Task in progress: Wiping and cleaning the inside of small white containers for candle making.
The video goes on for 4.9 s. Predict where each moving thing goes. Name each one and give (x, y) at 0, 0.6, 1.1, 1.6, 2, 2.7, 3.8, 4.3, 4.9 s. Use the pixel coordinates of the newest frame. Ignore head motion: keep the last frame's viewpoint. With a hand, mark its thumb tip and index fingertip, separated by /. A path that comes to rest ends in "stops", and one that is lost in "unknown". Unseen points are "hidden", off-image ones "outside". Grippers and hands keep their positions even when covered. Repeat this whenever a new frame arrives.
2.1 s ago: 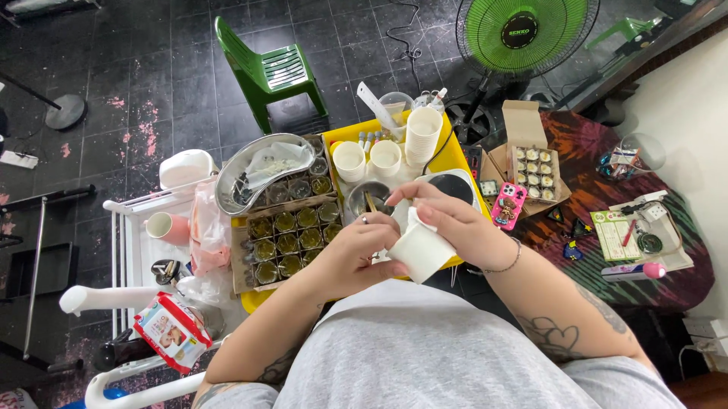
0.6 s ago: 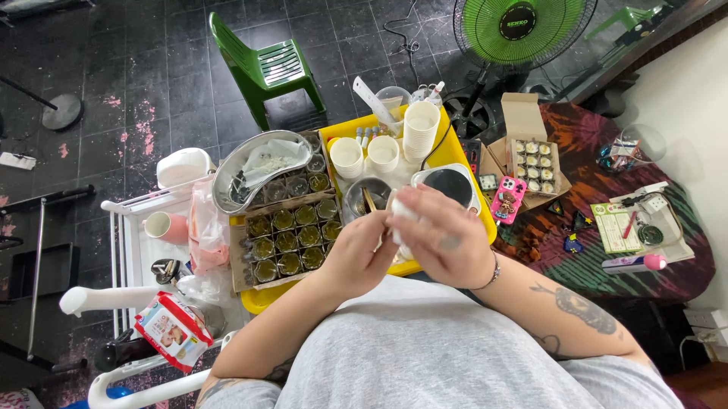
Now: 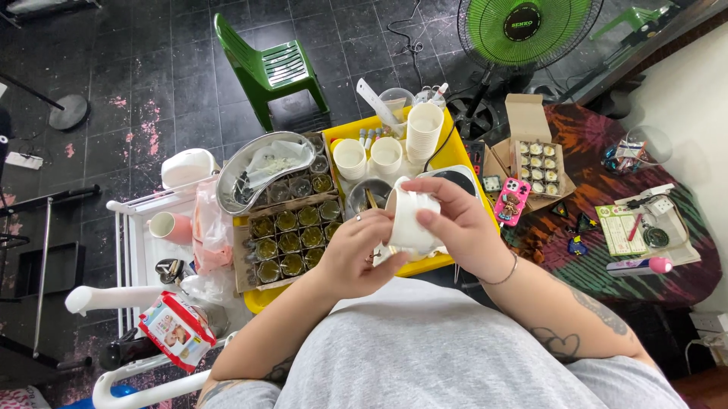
small white paper cup: (411, 220) (414, 230) (401, 228) (413, 236) (397, 240) (383, 214) (356, 157) (340, 144) (333, 148)
crumpled white tissue: (423, 207) (424, 213) (417, 225) (412, 225) (409, 225) (444, 207) (456, 197) (495, 210) (486, 224)
left hand: (408, 257)/(403, 238) (417, 272)/(404, 252) (413, 260)/(412, 238) (413, 270)/(414, 259) (407, 267)/(412, 248) (363, 228)/(375, 194) (366, 177)/(353, 182) (360, 161)/(346, 161) (387, 169)/(375, 122)
right hand: (422, 215)/(408, 187) (424, 222)/(405, 196) (413, 234)/(399, 209) (424, 210)/(397, 198) (406, 245)/(394, 220) (440, 220)/(437, 198) (467, 194)/(456, 184) (506, 205)/(499, 197) (495, 219)/(486, 211)

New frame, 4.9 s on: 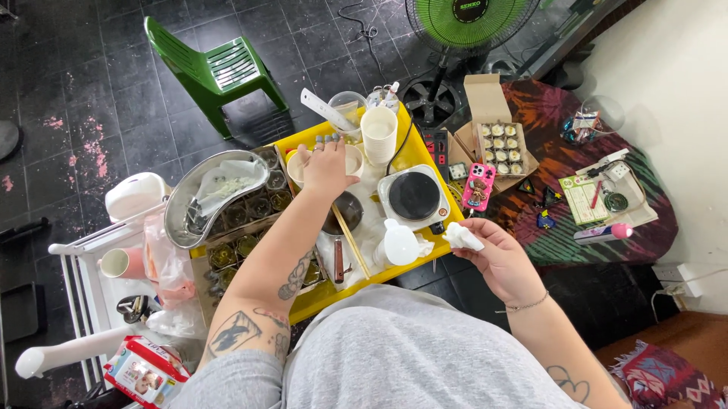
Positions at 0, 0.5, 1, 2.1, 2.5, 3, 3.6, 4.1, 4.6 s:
crumpled white tissue: (462, 237) (465, 240) (439, 250) hidden hidden hidden hidden hidden hidden
small white paper cup: (350, 160) (350, 159) (342, 144) (253, 283) (168, 331) (69, 384) (15, 390) (16, 375) (18, 373)
left hand: (357, 183)/(339, 136) (361, 182)/(336, 145) (357, 159)/(324, 123) (295, 272)/(244, 260) (237, 300)/(173, 300) (156, 347)/(91, 354) (116, 359)/(53, 363) (110, 350)/(59, 347) (111, 349)/(59, 344)
right hand: (470, 232)/(460, 224) (473, 236)/(463, 228) (447, 252)/(446, 240) (438, 246)/(434, 244) (501, 238)/(504, 243) (172, 296)/(172, 289) (188, 226)/(194, 217) (192, 235)/(200, 232) (164, 219)/(176, 217)

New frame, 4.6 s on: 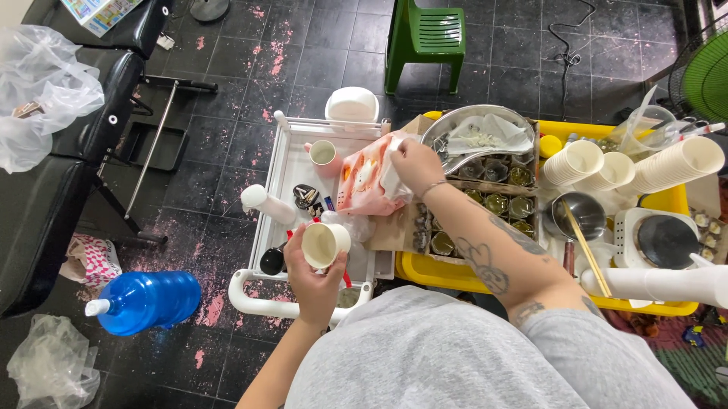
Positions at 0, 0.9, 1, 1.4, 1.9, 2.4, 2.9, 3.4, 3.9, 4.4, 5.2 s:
small white paper cup: (324, 244) (498, 308) (511, 300) (619, 276) (687, 242) (682, 242) (679, 247) (679, 248) (676, 241) (690, 264) (674, 319)
white tissue sheet: (392, 168) (541, 294) (556, 287) (626, 241) (704, 222) (713, 230) (702, 237) (699, 235) (686, 223) (705, 226) (710, 287)
white spray bottle: (665, 284) (665, 284) (665, 284) (665, 284) (673, 292) (675, 291) (683, 294) (683, 296) (689, 298) outside outside
left hand: (342, 253)/(303, 227) (487, 333)/(491, 272) (518, 334)/(502, 268) (611, 284)/(634, 249) (669, 252)/(710, 218) (679, 255)/(694, 240) (672, 258)/(698, 246) (672, 255)/(697, 248) (668, 254)/(698, 221) (690, 294)/(700, 246) (675, 352)/(685, 293)
right hand: (396, 153)/(400, 155) (554, 269)/(544, 261) (618, 288)/(611, 257) outside (634, 302)/(647, 269) (635, 301)/(646, 257) (633, 297)/(648, 277) (628, 296)/(644, 284) (629, 300)/(651, 262) (710, 336)/outside (717, 286)/(682, 289)

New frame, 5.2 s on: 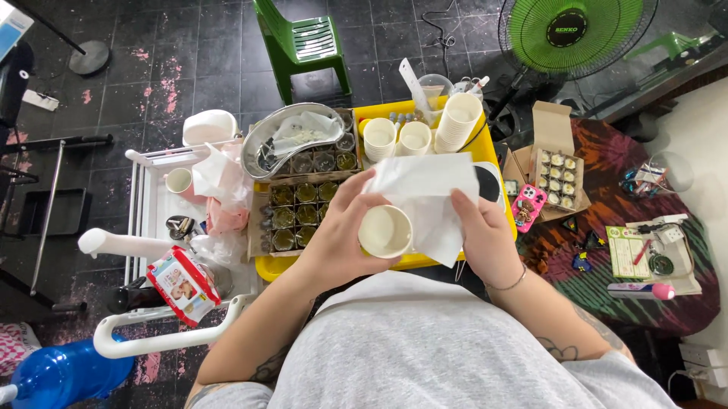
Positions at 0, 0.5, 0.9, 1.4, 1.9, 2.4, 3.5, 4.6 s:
small white paper cup: (386, 231) (385, 228) (385, 226) (379, 229) (367, 209) (373, 208) (375, 211) (389, 213)
white tissue sheet: (430, 199) (379, 244) (389, 220) (404, 215) (396, 198) (393, 207) (397, 206) (404, 211)
left hand: (394, 260)/(386, 206) (371, 201)/(378, 194) (394, 259)/(394, 212) (367, 199)/(378, 191) (361, 197)/(366, 189) (368, 199)/(367, 188) (375, 199)/(378, 190) (374, 194)/(388, 191)
right hand: (453, 199)/(434, 208) (395, 272)/(374, 237) (397, 291)/(377, 226) (390, 274)/(382, 229) (374, 257)/(372, 210) (428, 245)/(402, 168) (394, 247)/(406, 167) (402, 238)/(401, 226)

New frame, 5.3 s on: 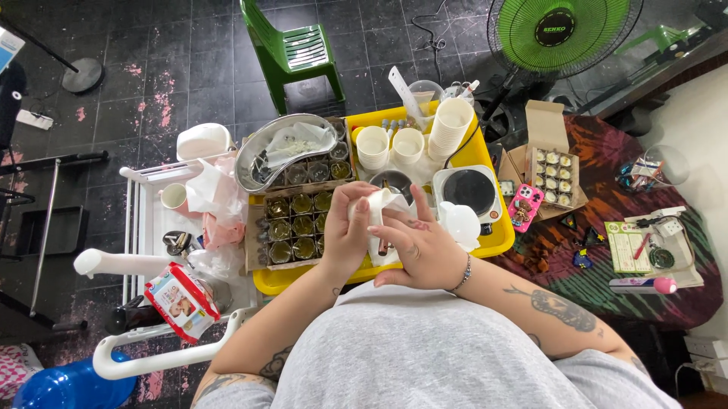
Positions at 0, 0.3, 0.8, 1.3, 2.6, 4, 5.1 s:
small white paper cup: (377, 211) (371, 217) (370, 212) (370, 214) (407, 231) (407, 224) (424, 237)
white tissue sheet: (390, 216) (388, 225) (387, 216) (389, 214) (430, 193) (399, 190) (472, 232)
left hand: (364, 202)/(369, 194) (376, 214)/(372, 199) (373, 208)/(370, 196) (372, 208)/(368, 198) (407, 246)/(402, 227) (417, 254)/(411, 244) (406, 256)/(401, 267)
right hand: (373, 286)/(371, 228) (389, 259)/(386, 199) (389, 240)/(396, 187) (388, 236)/(388, 187) (418, 201)/(411, 190) (418, 216)/(400, 204) (483, 216)/(464, 214)

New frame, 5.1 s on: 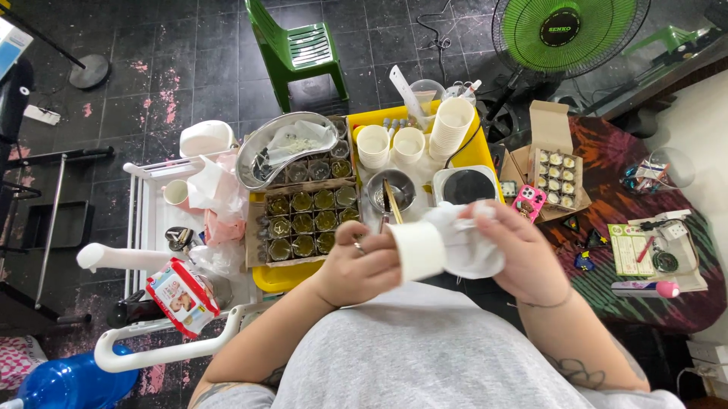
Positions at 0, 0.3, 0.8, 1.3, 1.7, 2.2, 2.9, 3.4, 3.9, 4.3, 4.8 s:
small white paper cup: (416, 250) (377, 189) (380, 128) (372, 126) stops
white tissue sheet: (468, 241) (544, 217) (544, 214) (528, 216) (524, 221) (514, 220) (508, 222) hidden hidden hidden hidden
small white paper cup: (408, 144) (408, 144) (408, 144) (408, 144) (408, 144) (408, 144) (409, 124) (430, 164) (434, 165) (442, 165) (441, 169)
left hand: (400, 265)/(396, 276) (376, 218)/(369, 217) (363, 151)/(365, 148) (407, 161)/(404, 115) (402, 158)/(399, 120) (398, 157)/(401, 122) (409, 146)/(409, 112) (426, 184)/(444, 151) (433, 190)/(456, 166) (436, 186)/(457, 165) (434, 194)/(453, 165)
right hand: (479, 225)/(461, 222) (577, 206)/(567, 196) (573, 198)/(562, 191) (557, 202)/(546, 194) (550, 206)/(538, 199) (537, 203)/(526, 198) (532, 207)/(523, 200) (445, 265)/(452, 198) (429, 241)/(437, 204) stops

